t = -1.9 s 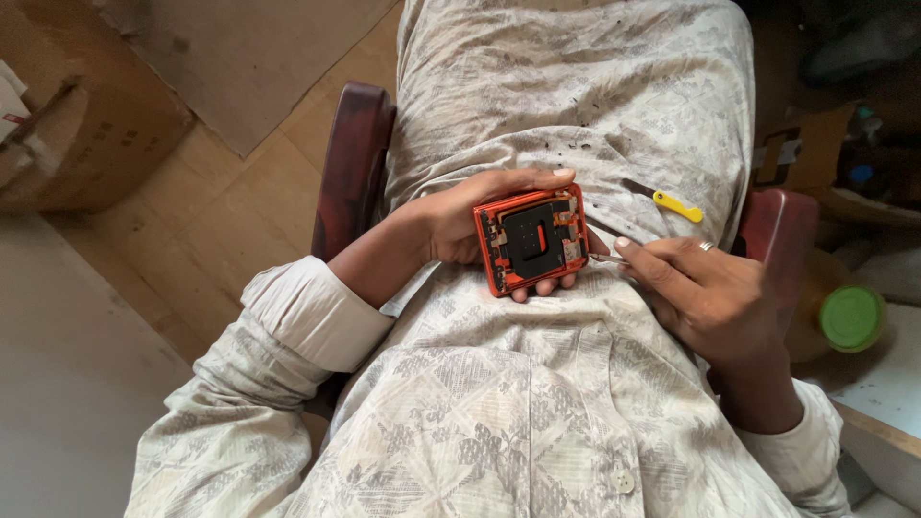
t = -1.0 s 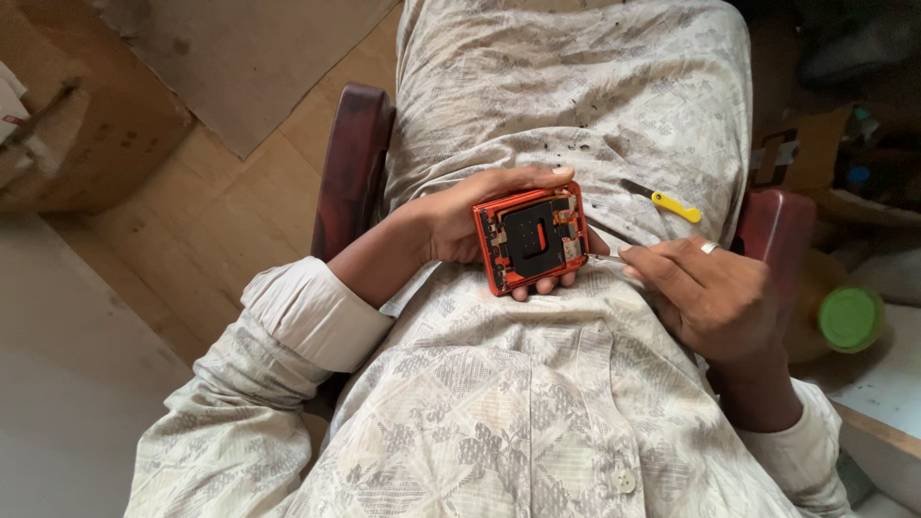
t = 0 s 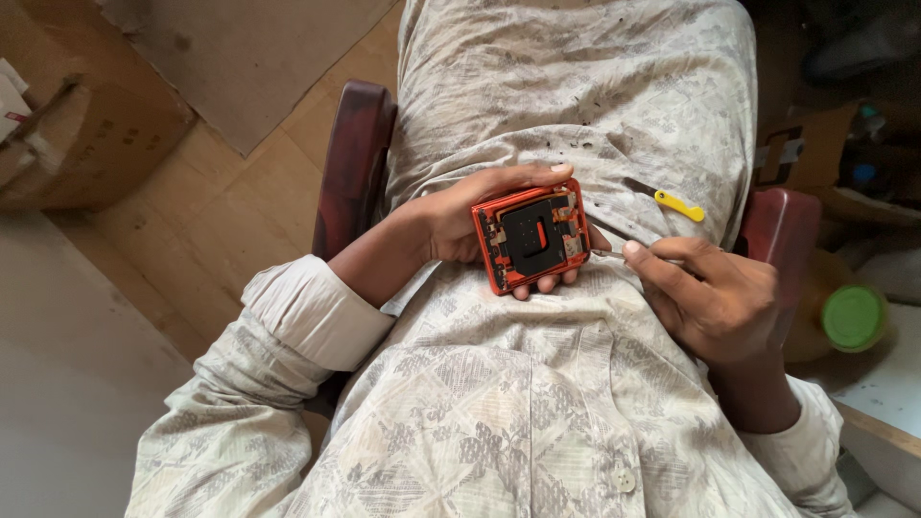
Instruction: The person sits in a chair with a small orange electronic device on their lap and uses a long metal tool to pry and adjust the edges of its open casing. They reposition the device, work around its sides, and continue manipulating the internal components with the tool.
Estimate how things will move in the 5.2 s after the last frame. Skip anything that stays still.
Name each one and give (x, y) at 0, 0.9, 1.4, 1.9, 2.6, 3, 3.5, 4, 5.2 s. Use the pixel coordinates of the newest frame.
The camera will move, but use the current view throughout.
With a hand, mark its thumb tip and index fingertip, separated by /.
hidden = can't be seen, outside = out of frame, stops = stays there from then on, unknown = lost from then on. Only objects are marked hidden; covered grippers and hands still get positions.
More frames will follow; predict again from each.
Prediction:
orange electronic device with open casing: (531, 236) (530, 233) (534, 224) (539, 218) (535, 223) stops
long metal pry tool: (619, 255) (616, 253) (628, 256) (630, 237) (623, 235) (628, 239) (638, 243) (634, 240) (643, 242)
left hand: (564, 163)/(597, 249) (560, 156)/(601, 246) (553, 140)/(616, 231) (539, 132)/(616, 195) (532, 141)/(611, 202) (535, 143)/(612, 208) (538, 142)/(612, 207) (536, 138)/(610, 204) (540, 145)/(612, 211)
right hand: (637, 267)/(632, 245) (627, 268)/(625, 243) (630, 260)/(649, 252) (632, 252)/(641, 246) (625, 247)/(637, 246) (629, 245)/(645, 245) (634, 243)/(641, 229) (633, 242)/(641, 237) (645, 239)/(655, 229)

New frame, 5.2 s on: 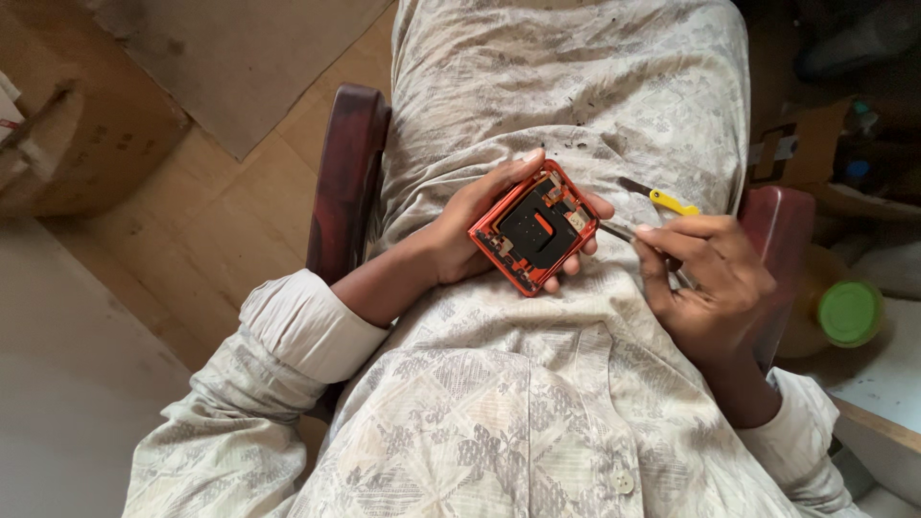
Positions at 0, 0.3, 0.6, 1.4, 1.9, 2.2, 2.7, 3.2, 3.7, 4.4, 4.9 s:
long metal pry tool: (639, 242) (626, 237) (619, 237) (619, 238) (617, 243) (614, 245) (614, 247) (614, 247) (615, 242) (616, 239) (615, 248)
left hand: (535, 146)/(607, 211) (539, 149)/(605, 224) (543, 159)/(605, 224) (540, 161)/(599, 227) (539, 161)/(595, 232) (542, 161)/(595, 234) (542, 161)/(595, 236) (541, 160)/(597, 234) (540, 157)/(601, 228) (539, 156)/(598, 229) (541, 164)/(597, 236)
right hand: (641, 238)/(651, 228) (640, 242)/(640, 230) (637, 253)/(629, 234) (635, 256)/(632, 235) (640, 258)/(627, 236) (631, 262)/(626, 237) (633, 266)/(622, 238) (617, 261)/(628, 243) (634, 263)/(625, 234) (626, 255)/(630, 236) (627, 265)/(622, 234)

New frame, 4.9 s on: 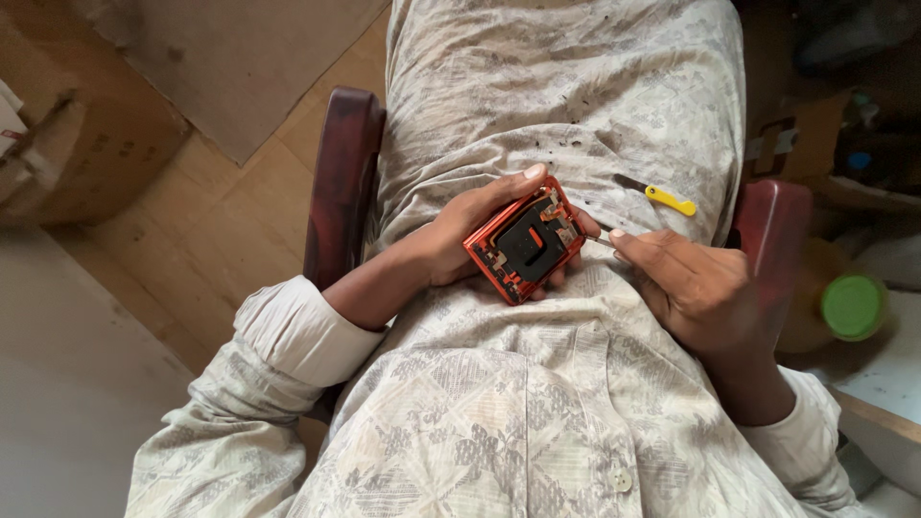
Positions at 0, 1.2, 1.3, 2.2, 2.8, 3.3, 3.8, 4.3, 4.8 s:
long metal pry tool: (612, 245) (637, 236) (657, 243) (712, 270) (720, 260) (735, 249) (626, 247) (616, 250) (612, 251)
left hand: (536, 162)/(594, 233) (528, 149)/(603, 218) (519, 146)/(605, 210) (515, 137)/(608, 217) (516, 141)/(608, 216) (525, 135)/(612, 219) (535, 150)/(596, 238) stops
right hand: (624, 261)/(619, 231) (639, 248)/(636, 221) (657, 243)/(653, 212) (679, 261)/(673, 249) (674, 247)/(684, 236) (727, 246)/(717, 221) (635, 259)/(637, 242) (628, 257)/(625, 235) (623, 263)/(618, 244)

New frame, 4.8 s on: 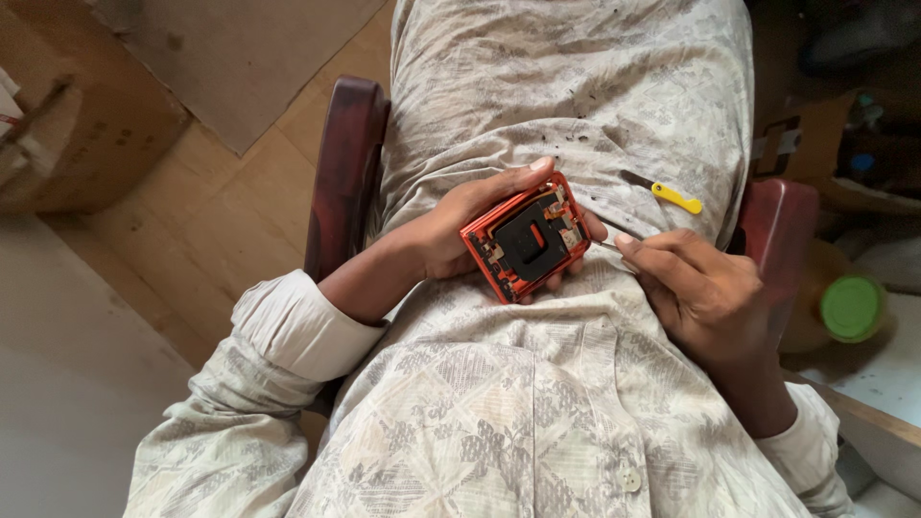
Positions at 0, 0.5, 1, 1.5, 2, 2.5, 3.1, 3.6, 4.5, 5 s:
long metal pry tool: (616, 249) (612, 251) (609, 253) (612, 255) (610, 252) (611, 247) (613, 245) (614, 247) (609, 252) (596, 266)
right hand: (627, 261)/(623, 241) (623, 263)/(619, 242) (609, 274)/(613, 243) (616, 274)/(628, 247) (616, 272)/(620, 245) (616, 269)/(620, 234) (630, 262)/(626, 237) (626, 260)/(631, 246) (616, 267)/(623, 254) (607, 276)/(605, 259)

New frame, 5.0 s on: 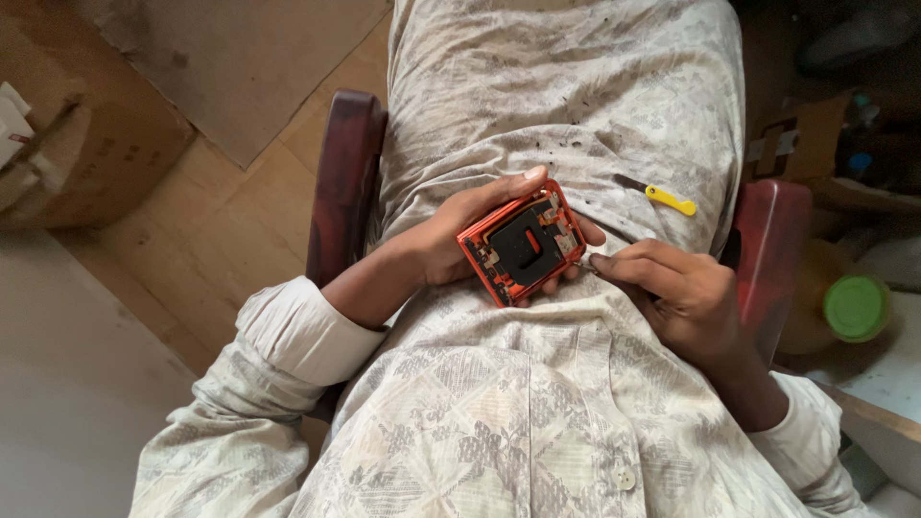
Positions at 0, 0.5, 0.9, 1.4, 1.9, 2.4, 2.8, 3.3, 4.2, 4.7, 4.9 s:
orange electronic device with open casing: (521, 243) (522, 235) (526, 230) (526, 234) (526, 236) (525, 231) (525, 229) (527, 224) (468, 165) stops
long metal pry tool: (594, 269) (612, 248) (656, 239) (635, 242) (633, 241) (631, 235) (630, 231) (641, 221) (641, 220) (642, 199) (651, 210)
left hand: (536, 163)/(596, 239) (529, 150)/(605, 228) (522, 144)/(604, 208) (527, 154)/(592, 221) (531, 157)/(583, 224) (530, 153)/(578, 218) (529, 150)/(572, 210) (525, 143)/(582, 204) (465, 94)/(522, 125) (485, 111)/(471, 124) (486, 111)/(468, 94)
right hand: (606, 278)/(603, 262) (615, 259)/(624, 243) (614, 235)/(611, 220) (596, 235)/(596, 222) (591, 238)/(592, 226) (590, 232)/(594, 225) (591, 231)/(600, 227) (610, 219)/(600, 204) (644, 216)/(636, 200) (646, 203)/(643, 189) (655, 194)/(652, 181)

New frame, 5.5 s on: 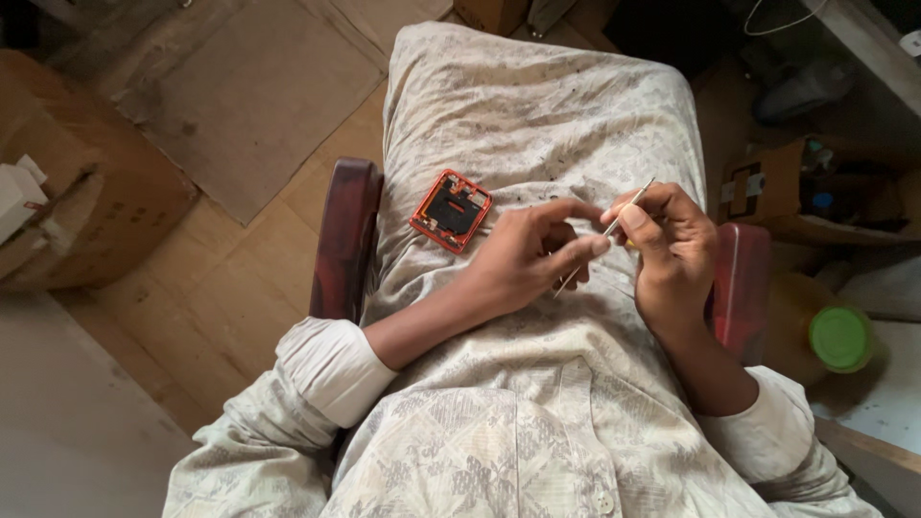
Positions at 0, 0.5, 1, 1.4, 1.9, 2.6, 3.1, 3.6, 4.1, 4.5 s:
orange electronic device with open casing: (450, 210) (450, 210) (450, 210) (450, 210) (450, 210) (450, 210) (450, 210) (450, 210) (470, 203) (482, 210)
long metal pry tool: (604, 236) (593, 216) (588, 218) (581, 224) (571, 227) (560, 233) (554, 238) (608, 213) stops
left hand: (604, 245)/(608, 234) (583, 249)/(564, 259) (579, 254)/(551, 263) (571, 235)/(564, 260) (561, 230)/(550, 269) (550, 230)/(541, 270) (546, 224)/(537, 270) (557, 241)/(546, 244) (482, 189)/(444, 174) (483, 190)/(459, 184)
right hand: (632, 209)/(625, 222) (628, 173)/(613, 202) (642, 162)/(618, 189) (638, 175)/(633, 159) (622, 185)/(609, 184) (652, 171)/(647, 194) (612, 200)/(596, 198) (659, 177)/(650, 174) (604, 190)/(593, 183) (601, 187)/(592, 180)

